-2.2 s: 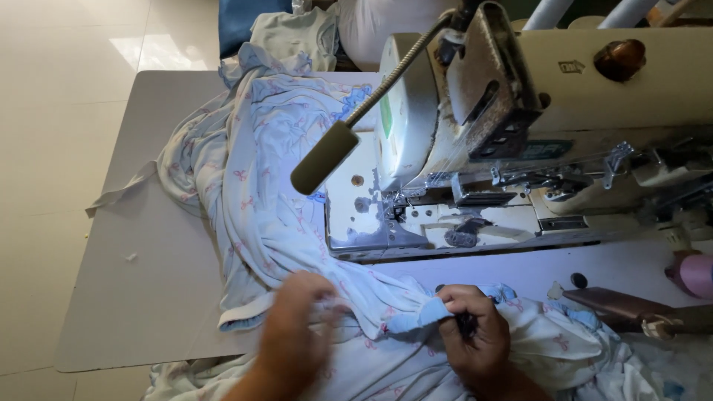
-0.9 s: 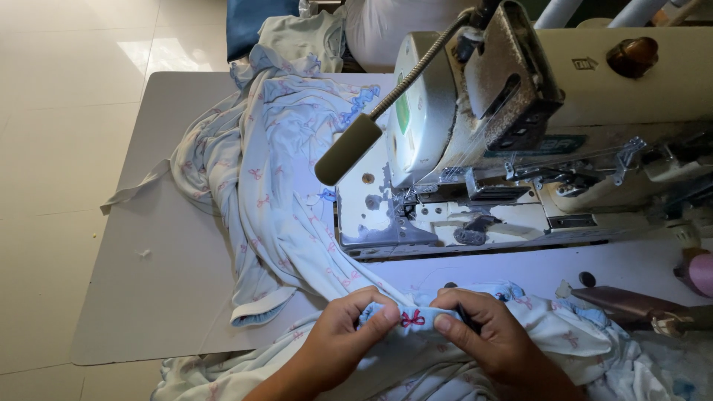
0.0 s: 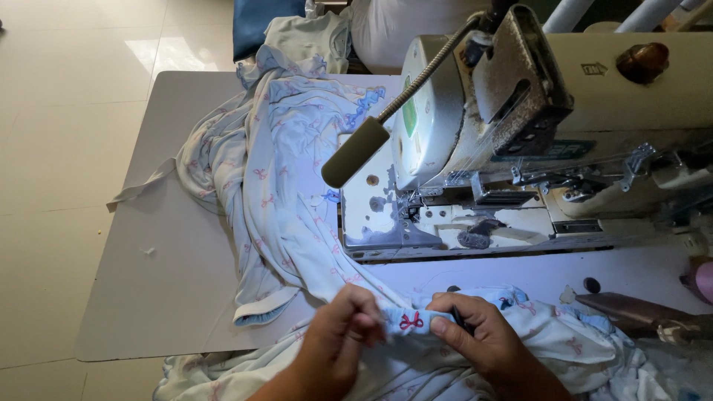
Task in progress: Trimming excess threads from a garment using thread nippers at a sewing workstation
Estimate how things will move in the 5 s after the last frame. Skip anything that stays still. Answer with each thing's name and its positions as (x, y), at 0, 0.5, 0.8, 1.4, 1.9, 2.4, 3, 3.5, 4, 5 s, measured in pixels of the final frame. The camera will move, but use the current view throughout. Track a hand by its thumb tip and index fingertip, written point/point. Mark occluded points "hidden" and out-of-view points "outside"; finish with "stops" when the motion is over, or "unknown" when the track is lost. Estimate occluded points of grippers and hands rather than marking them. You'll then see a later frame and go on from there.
blue-handled thread nippers: (461, 322) (462, 319) (468, 324) (482, 335) (474, 323) hidden hidden (466, 345) (489, 312) (455, 335)
left hand: (368, 315)/(374, 324) (334, 307)/(327, 252) (389, 336)/(385, 343) (378, 326)/(373, 331) (371, 312)/(374, 324) (409, 340)/(410, 329) (326, 306)/(336, 318) (419, 349)/(399, 316) (354, 305)/(353, 325) (394, 323)/(408, 319)
right hand: (435, 320)/(424, 329) (444, 328)/(433, 309) (471, 338)/(463, 327) (448, 334)/(440, 323) (435, 324)/(426, 332) (442, 338)/(439, 337) (454, 330)/(444, 325) (446, 326)/(439, 316) (459, 306)/(448, 328) (445, 331)/(437, 339)

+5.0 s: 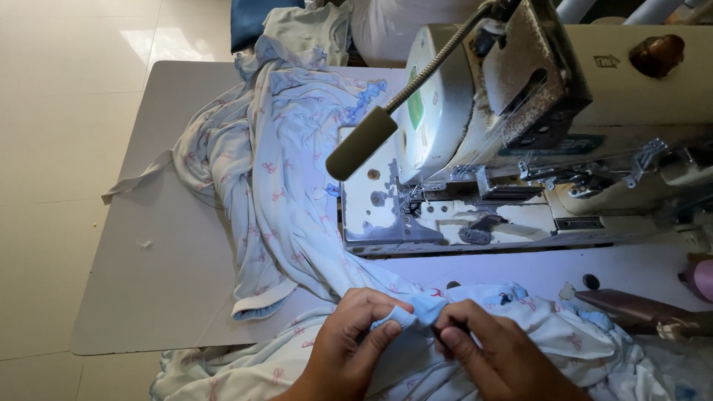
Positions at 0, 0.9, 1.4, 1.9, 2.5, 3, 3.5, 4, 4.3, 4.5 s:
blue-handled thread nippers: (457, 333) (445, 341) (445, 340) (445, 340) (423, 329) (424, 328) (422, 329) (422, 330) (428, 327) (429, 327)
left hand: (397, 322)/(410, 318) (395, 322)/(405, 321) (396, 322)/(406, 322) (395, 323)/(409, 321) (398, 322)/(405, 327) (396, 323)/(404, 325) (397, 323)/(403, 327) (396, 324)/(399, 329) (396, 325)/(407, 326) (396, 326)/(407, 327)
right hand: (448, 330)/(439, 337) (431, 340)/(420, 337) (429, 340)/(421, 338) (430, 339)/(421, 337) (419, 333)/(419, 332) (420, 333)/(420, 333) (418, 335)/(419, 332) (419, 336)/(421, 336) (424, 333)/(424, 331) (423, 333)/(423, 328)

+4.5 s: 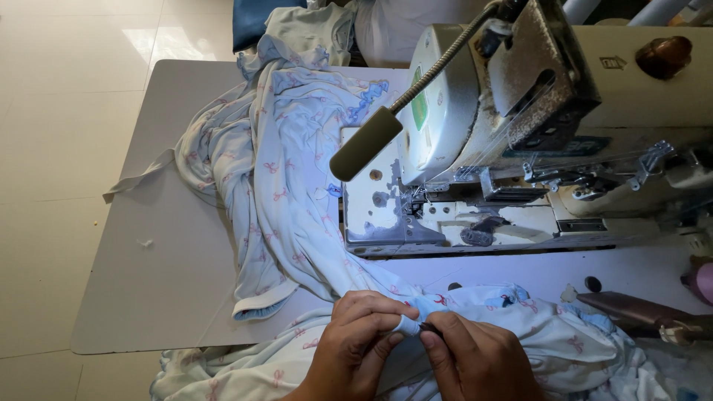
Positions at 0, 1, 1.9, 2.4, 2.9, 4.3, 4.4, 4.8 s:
blue-handled thread nippers: (431, 329) (473, 313) (431, 337) (430, 339) (430, 339) (428, 336) stops
left hand: (398, 327)/(409, 328) (405, 346)/(403, 341) (379, 314)/(390, 323) (380, 316)/(391, 325) (382, 315)/(393, 324) (384, 316)/(396, 320) stops
right hand: (426, 335)/(425, 329) (444, 323)/(449, 326) (411, 338)/(408, 338) (411, 340)/(404, 336) (412, 341)/(408, 338) (412, 336)/(406, 338) (405, 326)/(419, 341) (508, 375)/(488, 384)

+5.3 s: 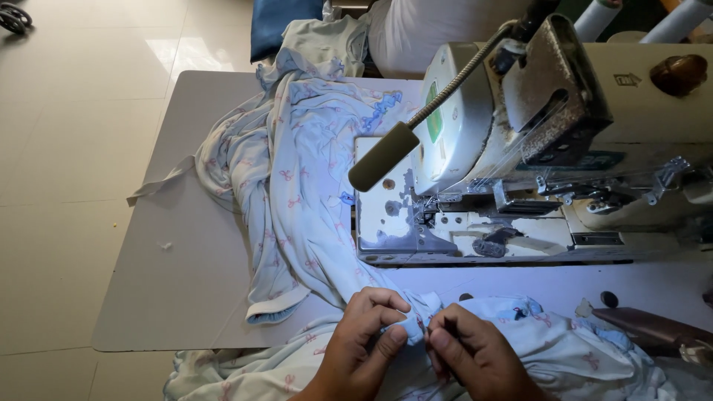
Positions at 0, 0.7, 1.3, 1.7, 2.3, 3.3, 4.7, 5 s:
blue-handled thread nippers: (435, 345) (451, 316) (447, 368) (446, 365) (446, 365) (447, 364) (455, 329) (474, 343)
left hand: (401, 328)/(411, 326) (403, 342)/(408, 342) (403, 330)/(414, 339) (402, 332)/(413, 339) (401, 333)/(413, 340) (402, 332)/(413, 339) (405, 340)/(410, 338) (396, 344)/(410, 348)
right hand: (435, 329)/(431, 344) (423, 324)/(432, 330) (426, 365)/(428, 373) (426, 363)/(430, 372) (425, 362)/(430, 371) (425, 361)/(428, 369) (429, 347)/(414, 296) (440, 349)/(443, 327)

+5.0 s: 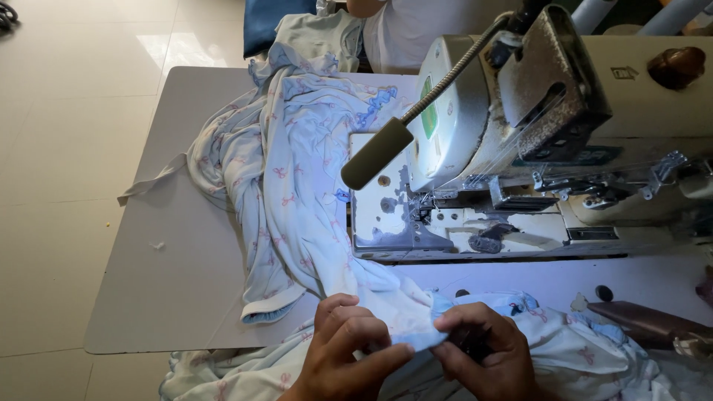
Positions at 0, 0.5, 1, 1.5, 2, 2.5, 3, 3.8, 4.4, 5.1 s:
pale blue garment with pink bow print: (328, 256) (327, 258) (326, 259) (326, 258) (327, 258) (326, 253) (320, 238) stops
blue-handled thread nippers: (470, 340) (475, 330) (469, 331) (476, 328) (461, 331) (437, 314) (423, 342) (423, 340) (417, 336) (416, 334)
left hand: (391, 343)/(406, 347) (405, 334)/(403, 331) (395, 331)/(393, 333) (428, 354)/(399, 329) (396, 328)/(401, 320) (384, 322)/(401, 326) (374, 298)/(392, 305) stops
right hand: (436, 347)/(439, 325) (439, 329)/(440, 322) (432, 329)/(437, 324) (443, 323)/(448, 321) (429, 330)/(423, 313) (412, 320)/(417, 331) (417, 353)/(413, 360) (414, 349)/(417, 362) (410, 344)/(406, 354) (409, 342)/(406, 355)

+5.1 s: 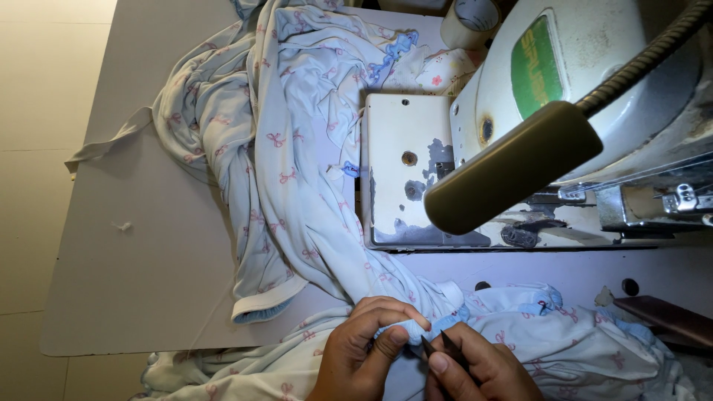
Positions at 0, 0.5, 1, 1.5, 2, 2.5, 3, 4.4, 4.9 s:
pale blue garment with pink bow print: (332, 237) (332, 239) (333, 238) (334, 245) (346, 253) (359, 267) (349, 261) (341, 261) (338, 250)
blue-handled thread nippers: (448, 354) (446, 348) (453, 343) (576, 252) (597, 233) (615, 218) stops
left hand: (405, 324)/(423, 325) (401, 323)/(420, 326) (408, 329)/(423, 329) (404, 332)/(422, 332) (442, 358)/(441, 339) (451, 375)/(501, 377) outside/(444, 357) (442, 362)/(437, 360) (255, 352)/(281, 354)
right hand: (433, 355)/(428, 366) (430, 347)/(430, 358) (423, 336)/(450, 359) (564, 266)/(545, 276) (596, 190)/(600, 191) (485, 395)/(468, 373) (504, 362)/(499, 365) (454, 371)/(446, 367) (465, 340)/(454, 343)

